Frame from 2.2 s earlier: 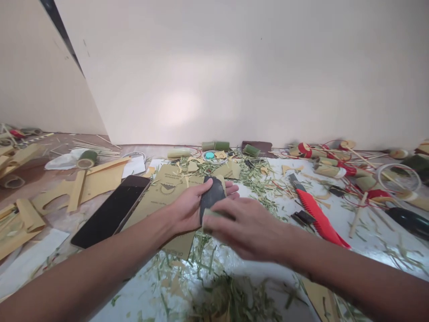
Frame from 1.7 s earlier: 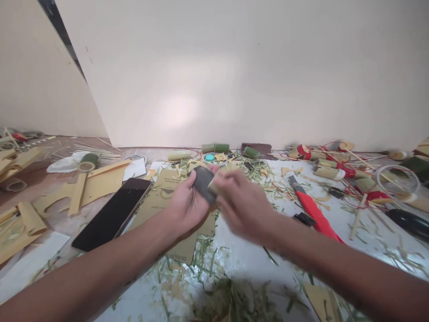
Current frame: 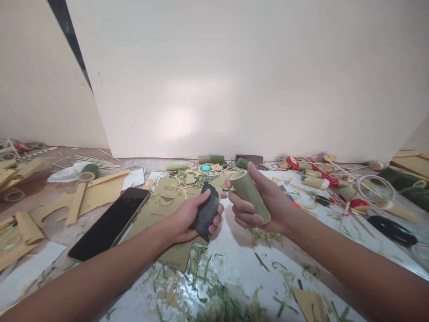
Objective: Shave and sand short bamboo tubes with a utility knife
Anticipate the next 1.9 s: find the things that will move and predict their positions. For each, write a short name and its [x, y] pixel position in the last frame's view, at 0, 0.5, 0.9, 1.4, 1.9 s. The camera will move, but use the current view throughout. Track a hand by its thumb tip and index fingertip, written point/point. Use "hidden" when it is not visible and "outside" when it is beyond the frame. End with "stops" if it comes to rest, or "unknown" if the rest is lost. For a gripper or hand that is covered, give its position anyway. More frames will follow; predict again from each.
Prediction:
short pale green bamboo tube: [251, 197] [214, 193] [206, 213] [205, 228] [215, 203]
left hand: [212, 190]/[220, 201] [206, 186]/[211, 197] unknown
right hand: [240, 167]/[231, 190] [212, 208]/[211, 199] [208, 220]/[206, 211] [205, 228]/[207, 222] [211, 215]/[210, 211]

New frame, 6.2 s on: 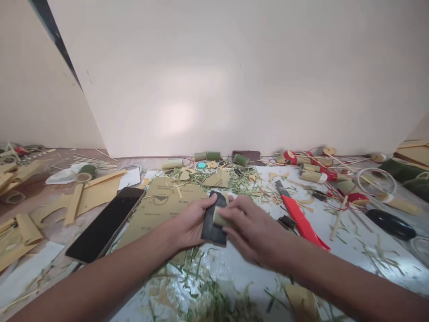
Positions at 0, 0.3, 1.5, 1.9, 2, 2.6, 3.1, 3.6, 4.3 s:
short pale green bamboo tube: [221, 216] [215, 240] [263, 177] [245, 202] [240, 200] [222, 180] [223, 177] [221, 173] [234, 179]
small sandpaper piece, dark with tan back: [213, 220] [215, 217] [213, 207] [206, 206] [218, 205] [215, 164] [215, 173] [213, 158] [211, 167]
left hand: [221, 198]/[233, 206] [219, 200]/[231, 206] [208, 190]/[223, 189] [211, 186]/[222, 189] [215, 180]/[231, 189] [217, 152]/[235, 153] [217, 157]/[237, 160] [212, 151]/[231, 152] [211, 144]/[221, 151]
right hand: [227, 233]/[217, 223] [227, 237]/[217, 230] [265, 164]/[258, 162] [250, 183]/[235, 179] [244, 191]/[237, 175] [222, 173]/[228, 164] [223, 171]/[227, 163] [217, 178]/[222, 165] [230, 153]/[224, 164]

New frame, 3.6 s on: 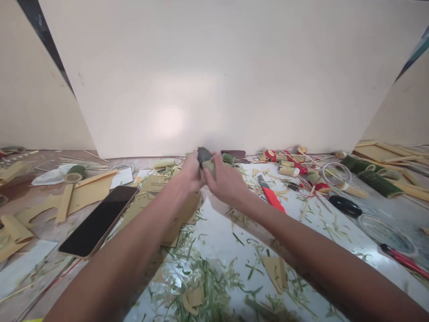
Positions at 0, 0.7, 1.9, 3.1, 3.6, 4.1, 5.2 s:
short pale green bamboo tube: [209, 168] [219, 170] [208, 203] [195, 193] [189, 184] [195, 190] [200, 207]
small sandpaper piece, dark with tan back: [203, 157] [201, 164] [221, 188] stops
red utility knife: [271, 196] hidden [293, 180] hidden hidden [256, 169] [218, 214]
left hand: [201, 149]/[218, 150] [200, 143]/[209, 149] [221, 192]/[219, 199] [207, 198]/[199, 191] [198, 185]/[196, 185] [206, 197]/[204, 190] [216, 221]/[195, 210]
right hand: [206, 172]/[210, 161] [215, 148]/[211, 159] [284, 185]/[286, 192] unknown

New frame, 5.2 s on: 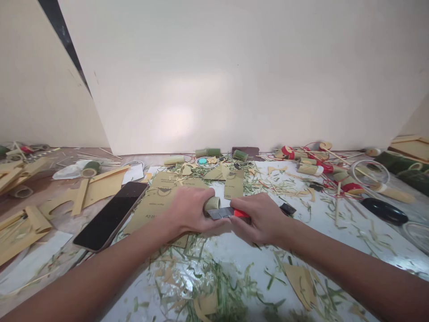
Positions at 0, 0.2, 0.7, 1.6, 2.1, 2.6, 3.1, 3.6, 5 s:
short pale green bamboo tube: [212, 205] [212, 205] [212, 206] [209, 198] [205, 194] [207, 199] [210, 203] [208, 200] [204, 191]
red utility knife: [235, 213] [234, 212] [236, 214] [234, 203] [248, 188] [238, 205] [237, 210] [236, 207] [255, 178]
left hand: [231, 220]/[207, 208] [230, 219]/[206, 208] [228, 221]/[205, 210] [228, 208]/[205, 204] [223, 196]/[203, 197] [227, 211]/[206, 200] [227, 216]/[208, 203] [226, 213]/[205, 204] [223, 194]/[201, 199]
right hand: [231, 219]/[245, 219] [230, 218]/[244, 219] [230, 222]/[244, 221] [229, 208]/[243, 210] [238, 190]/[252, 196] [232, 209]/[247, 211] [231, 216]/[247, 215] [230, 214]/[247, 213] [248, 177]/[261, 186]

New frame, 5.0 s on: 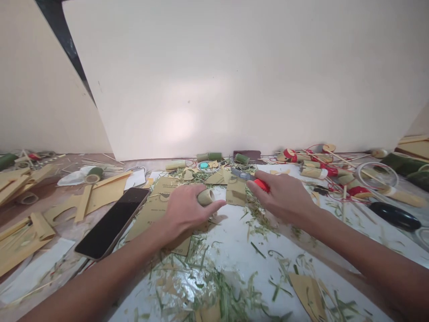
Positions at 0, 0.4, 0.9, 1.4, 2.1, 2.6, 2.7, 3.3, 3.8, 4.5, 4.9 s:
short pale green bamboo tube: [205, 197] [211, 198] [214, 209] [214, 210] [211, 205] [209, 200] [210, 203] stops
red utility knife: [257, 182] [244, 204] [243, 212] [240, 216] [240, 210] [246, 191] [260, 177] [243, 205] [241, 210] stops
left hand: [224, 200]/[203, 205] [216, 205]/[215, 196] [231, 223]/[214, 210] [230, 224]/[210, 215] [230, 216]/[210, 211] [227, 201]/[208, 210] [228, 204]/[211, 210] [221, 206]/[220, 199] [232, 216]/[213, 209] [220, 209]/[220, 199] [221, 212]/[213, 209]
right hand: [249, 182]/[264, 191] [238, 208]/[249, 212] [237, 216]/[251, 216] [234, 221]/[250, 221] [233, 215]/[250, 214] [240, 191]/[254, 196] [248, 181]/[262, 189] [237, 209]/[247, 211] [235, 214]/[246, 215] [232, 216]/[245, 218] [236, 214]/[248, 220]

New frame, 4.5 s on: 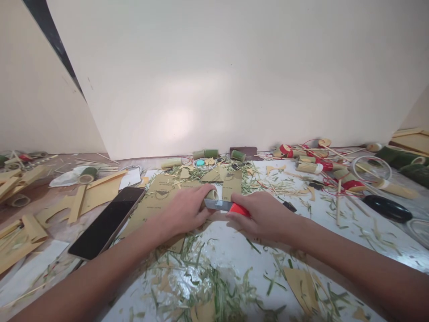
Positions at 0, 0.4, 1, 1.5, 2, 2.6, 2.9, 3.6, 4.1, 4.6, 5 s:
short pale green bamboo tube: [209, 197] [208, 199] [207, 206] [204, 203] [202, 204] [205, 204] [205, 202] [204, 203] [207, 209] [207, 211] [205, 206]
red utility knife: [233, 208] [234, 208] [233, 218] [230, 211] [232, 210] [231, 210] [231, 207] [234, 208] [234, 216] [233, 215] [232, 209]
left hand: [214, 206]/[215, 196] [216, 209]/[208, 207] [226, 226]/[205, 212] [222, 213]/[200, 209] [223, 218]/[198, 210] [223, 216]/[199, 211] [225, 211]/[200, 210] [228, 216]/[201, 213] [227, 225]/[201, 216] [221, 223]/[202, 217] [223, 214]/[201, 211]
right hand: [227, 213]/[240, 215] [230, 211]/[243, 217] [229, 224]/[244, 230] [227, 213]/[237, 224] [226, 213]/[241, 224] [224, 213]/[238, 223] [224, 210]/[238, 221] [228, 209]/[244, 219] [228, 220]/[245, 227] [226, 220]/[244, 227] [224, 211]/[243, 221]

